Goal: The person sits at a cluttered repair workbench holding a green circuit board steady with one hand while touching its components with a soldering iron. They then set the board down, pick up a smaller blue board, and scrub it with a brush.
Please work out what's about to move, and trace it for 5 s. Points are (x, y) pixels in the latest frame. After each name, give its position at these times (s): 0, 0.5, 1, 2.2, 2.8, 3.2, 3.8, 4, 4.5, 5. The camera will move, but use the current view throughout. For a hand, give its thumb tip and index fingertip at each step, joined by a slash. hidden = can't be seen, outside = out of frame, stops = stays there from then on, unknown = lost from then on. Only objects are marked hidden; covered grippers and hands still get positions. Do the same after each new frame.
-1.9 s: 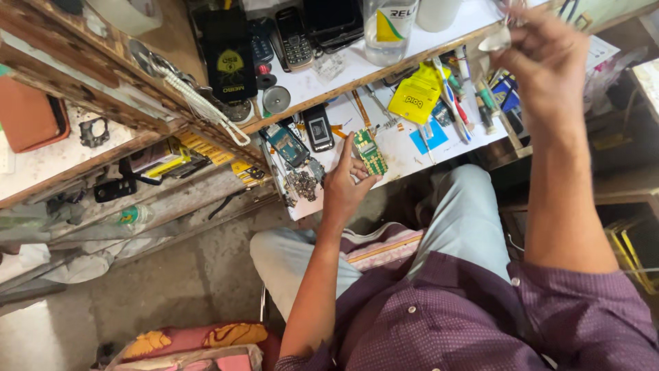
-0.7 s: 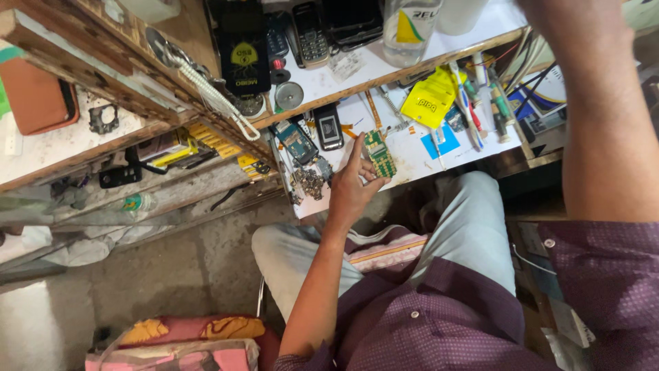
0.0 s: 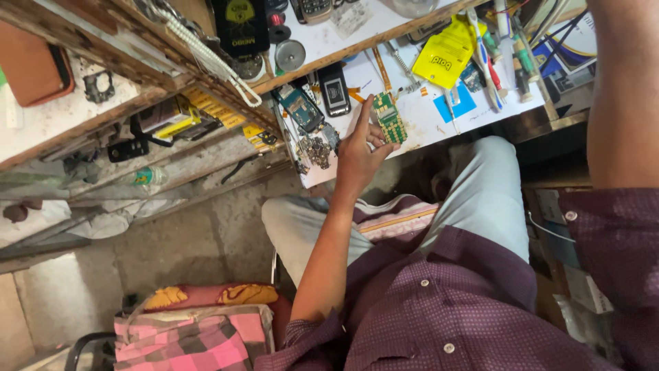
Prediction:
small grey-white cloth wad: hidden (410, 111) (399, 112) (396, 110) (398, 111) (402, 117) (400, 112) (396, 115) (391, 117) (389, 115)

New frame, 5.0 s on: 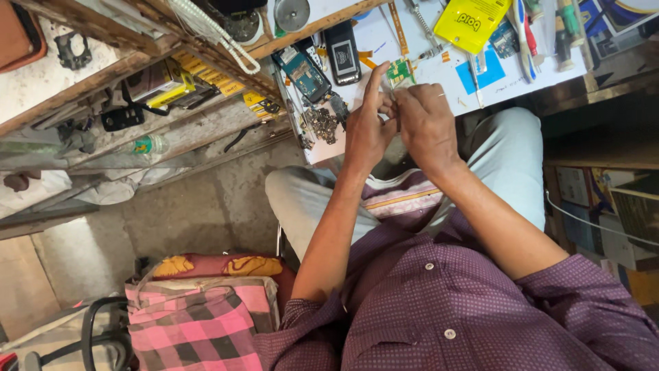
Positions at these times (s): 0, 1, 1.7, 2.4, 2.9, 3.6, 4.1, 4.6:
small grey-white cloth wad: (402, 90) (407, 91) hidden hidden hidden (386, 108) (475, 77) (470, 85)
right hand: (411, 104)/(404, 89) (412, 102)/(408, 89) (412, 105)/(409, 92) (413, 106)/(409, 94) (414, 102)/(411, 88) (409, 111)/(402, 99) (487, 75)/(488, 68) (487, 79)/(485, 73)

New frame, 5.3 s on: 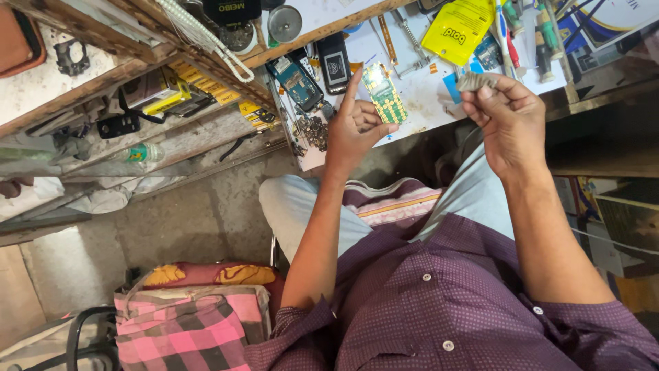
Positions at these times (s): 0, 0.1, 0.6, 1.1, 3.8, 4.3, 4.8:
green circuit board: (384, 94) (385, 92) (369, 73) (363, 78) (378, 103) stops
small grey-white cloth wad: (474, 83) (475, 87) (468, 99) (362, 134) hidden (405, 115) (392, 105)
left hand: (396, 128)/(359, 69) (395, 126)/(358, 67) (382, 109)/(346, 52) (375, 116)/(337, 56) (387, 138)/(356, 79) stops
right hand: (484, 89)/(482, 79) (486, 91)/(484, 82) (480, 97)/(476, 93) (374, 124)/(363, 120) outside (411, 110)/(411, 100) (396, 127)/(386, 107)

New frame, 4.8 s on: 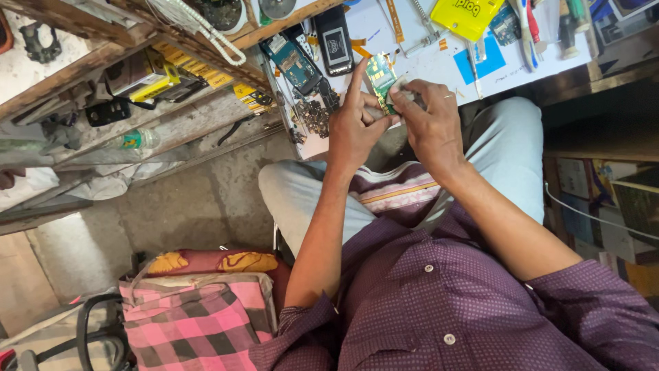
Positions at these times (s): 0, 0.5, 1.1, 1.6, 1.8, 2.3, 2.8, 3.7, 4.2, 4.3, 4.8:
right hand: (403, 112)/(394, 91) (402, 113)/(388, 88) (398, 111)/(384, 86) (399, 108)/(385, 85) (400, 110)/(385, 92) (398, 108)/(387, 80) (401, 103)/(390, 84) stops

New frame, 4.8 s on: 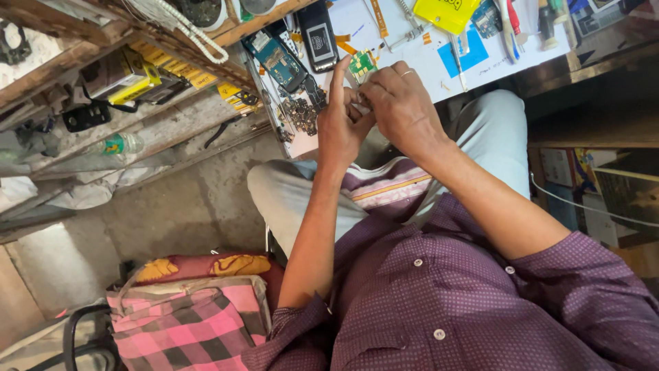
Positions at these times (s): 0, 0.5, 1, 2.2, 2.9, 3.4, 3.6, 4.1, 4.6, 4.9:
green circuit board: (364, 73) (364, 74) (364, 75) (377, 73) (372, 87) (395, 100) (401, 101) (398, 104) (393, 86) (393, 85)
left hand: (376, 114)/(343, 58) (375, 117)/(343, 58) (376, 116)/(344, 58) (390, 115)/(344, 43) (372, 105)/(361, 57) (397, 126)/(372, 69) (414, 135)/(382, 85) (389, 126)/(379, 100) (386, 105)/(379, 84) (386, 103)/(378, 82)
right hand: (380, 98)/(369, 87) (380, 95)/(369, 86) (380, 97)/(373, 89) (412, 88)/(408, 69) (404, 115)/(399, 95) (410, 111)/(407, 92) (409, 110)/(406, 98) (412, 110)/(401, 95) (405, 93)/(397, 72) (405, 92)/(397, 73)

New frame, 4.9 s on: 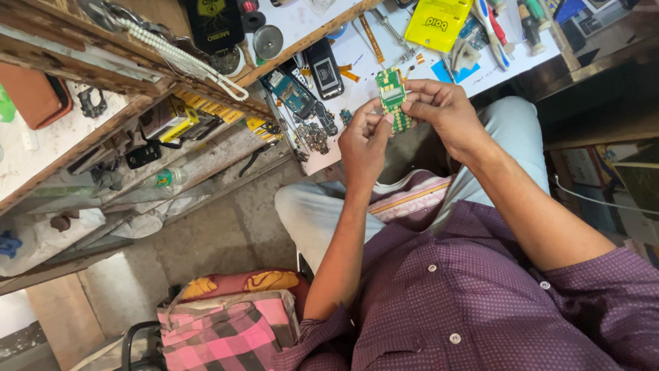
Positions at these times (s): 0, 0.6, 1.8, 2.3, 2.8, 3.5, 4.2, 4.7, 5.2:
green circuit board: (393, 100) (392, 99) (361, 109) (315, 88) stops
small blue circuit board: (474, 33) (474, 33) (474, 33) (474, 33) (472, 36) (487, 30) (534, 17) (496, 58) (409, 117)
left hand: (390, 117)/(381, 100) (385, 126)/(380, 112) (362, 141)/(358, 131) (323, 115)/(317, 107) (320, 112)/(315, 106) (386, 117)/(381, 107) (439, 106)/(430, 77) (448, 68)/(438, 32) (398, 109)/(396, 100)
right hand: (405, 106)/(397, 89) (405, 105)/(398, 88) (410, 114)/(401, 103) (497, 40)/(489, 30) (471, 47)/(485, 27) (498, 36)/(509, 16) (548, 23)/(548, 14) (511, 67)/(512, 55) (431, 123)/(422, 114)

